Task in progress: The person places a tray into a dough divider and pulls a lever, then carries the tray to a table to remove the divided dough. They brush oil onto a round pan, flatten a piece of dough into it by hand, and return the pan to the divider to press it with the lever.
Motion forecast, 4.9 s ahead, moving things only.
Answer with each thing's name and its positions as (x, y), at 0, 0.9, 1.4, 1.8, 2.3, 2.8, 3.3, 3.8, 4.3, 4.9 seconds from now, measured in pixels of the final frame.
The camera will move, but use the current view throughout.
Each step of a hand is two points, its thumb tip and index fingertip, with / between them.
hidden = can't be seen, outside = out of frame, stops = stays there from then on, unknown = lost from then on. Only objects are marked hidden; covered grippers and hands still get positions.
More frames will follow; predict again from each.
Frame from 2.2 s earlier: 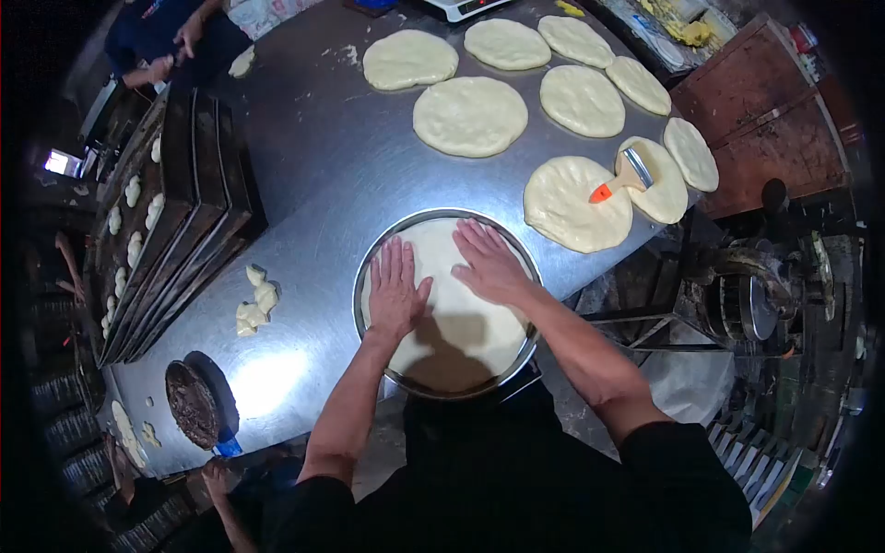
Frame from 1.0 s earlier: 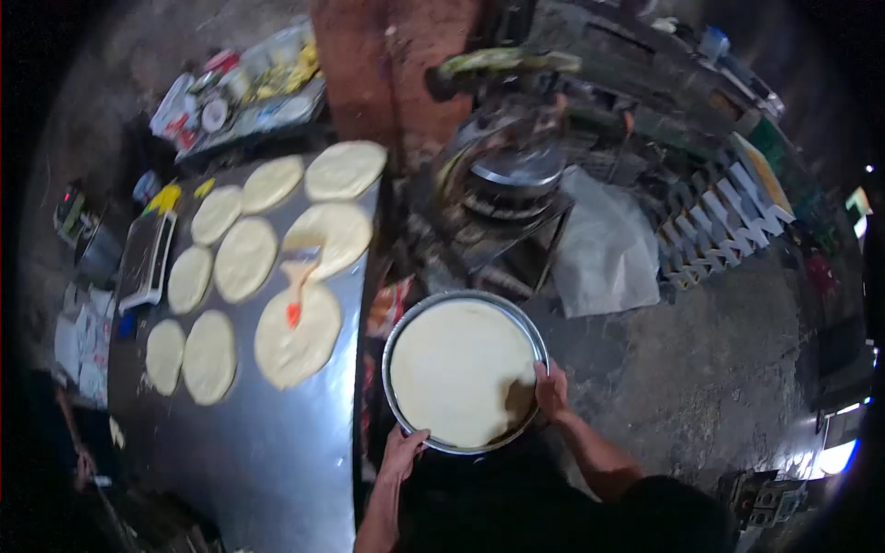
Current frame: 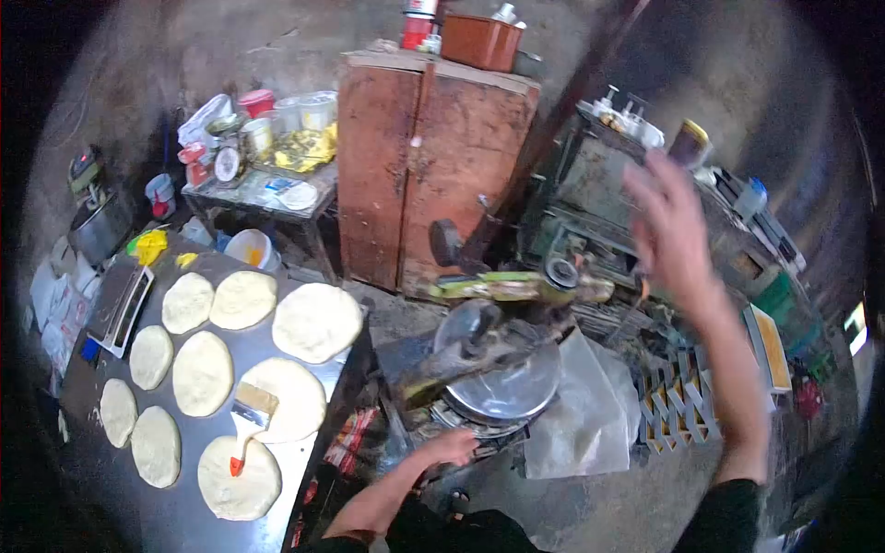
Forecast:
round metal pan with handle: (491, 412) (524, 433) (524, 433) (524, 433) (524, 433) (524, 433) (524, 433) (524, 433) (521, 468) (572, 521)
round dough sheet: hidden hidden hidden hidden hidden hidden hidden hidden (527, 471) (594, 539)
long metal dough divider lever: (560, 118) (587, 403) (622, 445) (653, 481) (619, 468) (612, 466) (833, 390) (605, 136) (685, 126) (685, 126)
left hand: (481, 439)/(481, 434) (642, 515)/(641, 510) (652, 531)/(659, 522) (587, 280)/(584, 239) (641, 534)/(641, 531) (641, 532)/(638, 528) (830, 414)/(843, 392) (684, 24)/(663, 4) (443, 491)/(439, 489) (597, 492)/(592, 490)
right hand: (649, 215)/(629, 173) (628, 536)/(639, 519) outside/(663, 545) outside outside outside/(634, 550) unknown

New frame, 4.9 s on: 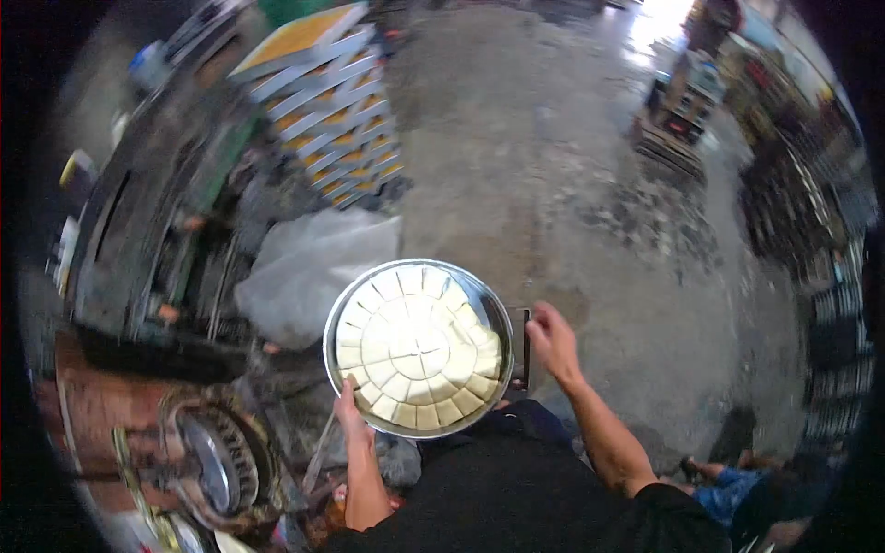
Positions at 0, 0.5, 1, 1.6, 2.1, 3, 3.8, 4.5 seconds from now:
round metal pan with handle: (419, 348) (443, 373) (448, 416) (433, 452) (378, 490) hidden outside hidden
round dough sheet: (418, 351) (432, 381) (439, 422) (431, 453) (380, 490) hidden hidden hidden
left hand: (348, 379)/(356, 371) (359, 354)/(371, 342) (373, 352)/(391, 338) (379, 331)/(427, 348) (473, 393)/(483, 419) unknown
right hand: (535, 317)/(533, 319) (517, 411)/(527, 400) (504, 526)/(509, 509) outside/(461, 537) outside unknown

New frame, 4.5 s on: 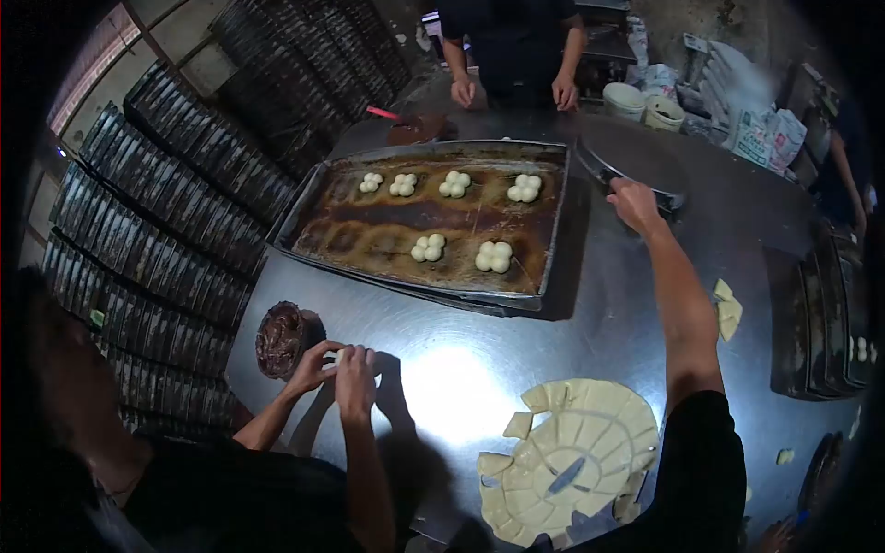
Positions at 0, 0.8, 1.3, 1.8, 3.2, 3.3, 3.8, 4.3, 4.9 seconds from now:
round metal pan with handle: (631, 166) (630, 175) (630, 175) (630, 175) (619, 166) (622, 165) (627, 175) (626, 156) (617, 133)
clump of cut dough pieces: (726, 310) (726, 310) (728, 309) (623, 165) (544, 129) stops
left hand: (340, 365)/(344, 346) (413, 363)/(414, 358) (427, 258)/(423, 254) (436, 242)/(431, 240) (163, 209)/(163, 213) (161, 208)/(162, 213) (371, 230)/(367, 231) (432, 251)/(434, 251) (427, 248)/(424, 248)
right hand: (609, 199)/(616, 191) (618, 387)/(623, 366) (735, 302)/(742, 295) (632, 161)/(626, 142) (616, 212)/(619, 204) (622, 209)/(624, 202) (622, 211)/(622, 202) (622, 200)/(627, 194) (626, 147)/(632, 146)

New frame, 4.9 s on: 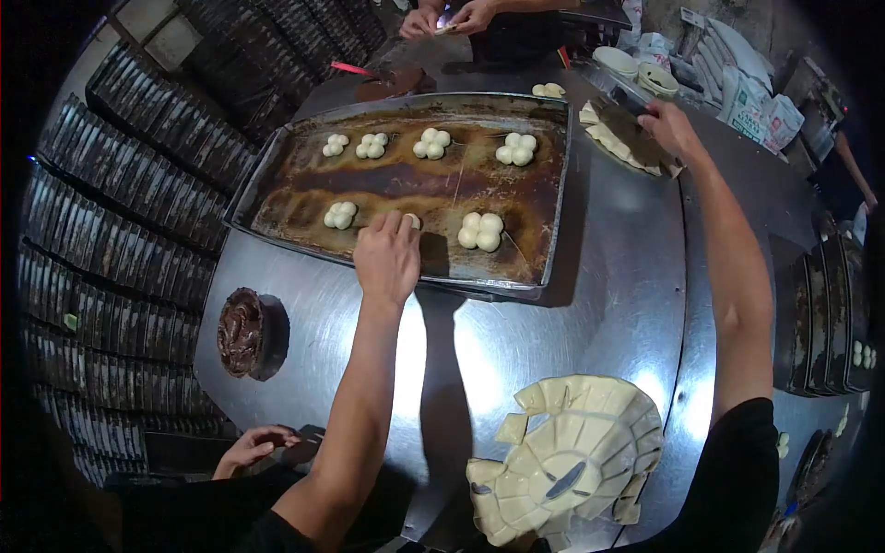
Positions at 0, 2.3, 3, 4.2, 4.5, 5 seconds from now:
left hand: (411, 232)/(408, 232) (383, 468)/(391, 463) outside unknown

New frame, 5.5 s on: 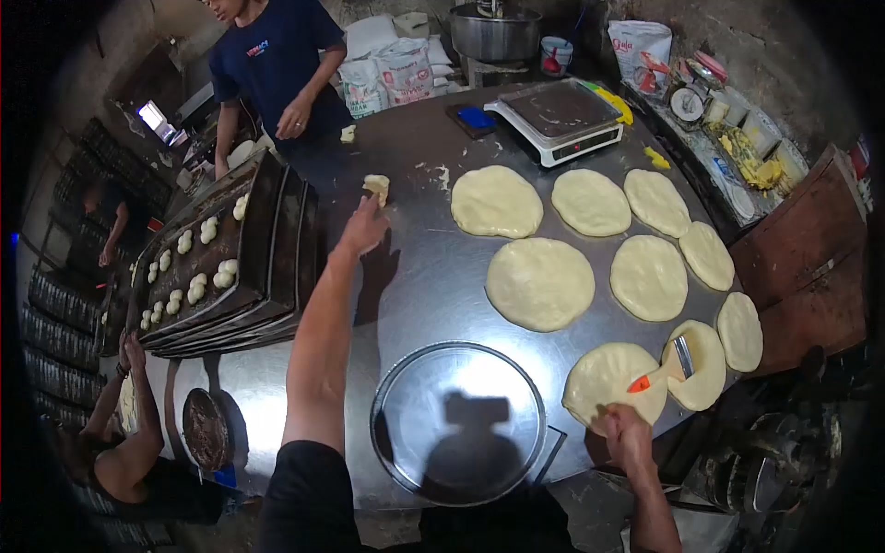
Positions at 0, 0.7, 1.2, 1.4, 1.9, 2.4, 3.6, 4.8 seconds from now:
round metal pan with handle: (458, 423) (458, 423) (458, 423) (457, 414) (456, 412) (439, 430) (429, 442) (429, 442)
pastry brush with orange handle: (665, 369) (694, 347) (494, 469) (445, 384) (487, 457) (480, 405) (713, 352) (713, 352)
round dough sheet: (614, 388) (614, 388) (614, 388) (614, 388) (614, 388) (614, 388) (624, 412) (415, 447)
left hand: (386, 219)/(379, 195) (348, 318)/(344, 317) (385, 392)/(364, 370) (377, 416)/(367, 397) (374, 412)/(367, 395) (355, 426)/(350, 409) (618, 389)/(622, 373) (385, 418)/(381, 389)
right hand: (607, 423)/(611, 408) (691, 348)/(695, 339) (507, 480)/(497, 477) (449, 439)/(442, 430) (482, 465)/(479, 461) (450, 417)/(462, 411) (653, 397)/(653, 386) (434, 425)/(453, 395)

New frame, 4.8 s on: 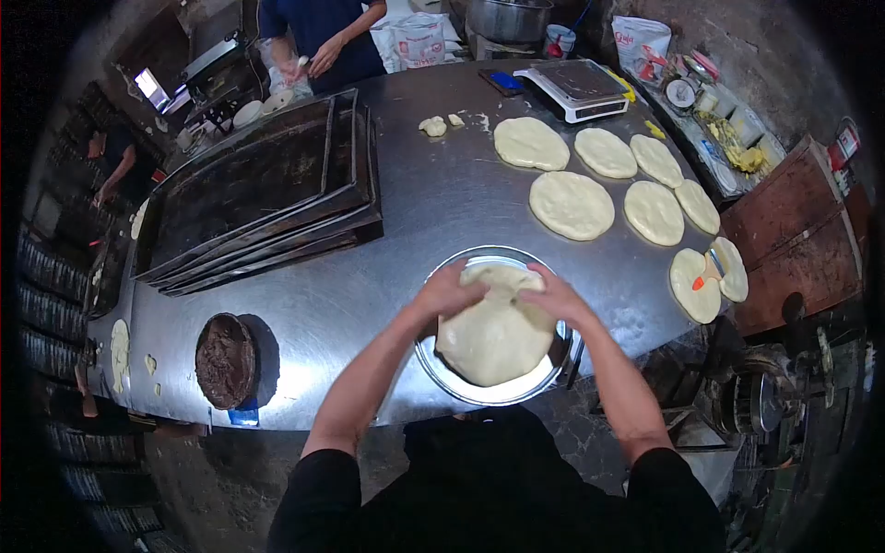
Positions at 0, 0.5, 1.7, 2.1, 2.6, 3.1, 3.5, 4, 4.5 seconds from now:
round metal pan with handle: (492, 326) (492, 326) (536, 349) (538, 344) (539, 341) (542, 354) (544, 351) (543, 349) (552, 335)
round dough sheet: (495, 328) (503, 340) (533, 349) (537, 343) (535, 339) (542, 354) (542, 351) (540, 349) (551, 335)
left hand: (482, 287)/(472, 265) (497, 352)/(492, 320) (538, 328)/(541, 295) (536, 323)/(536, 289) (537, 321)/(541, 290) (543, 323)/(551, 294) (547, 324)/(552, 292) (525, 337)/(520, 308) (515, 272)/(516, 265)
right hand: (521, 294)/(531, 272) (502, 304)/(511, 282) (553, 317)/(565, 299) (555, 314)/(567, 294) (554, 307)/(573, 294) (555, 326)/(570, 300) (562, 326)/(577, 301) (564, 316)/(569, 296) (521, 302)/(537, 278)

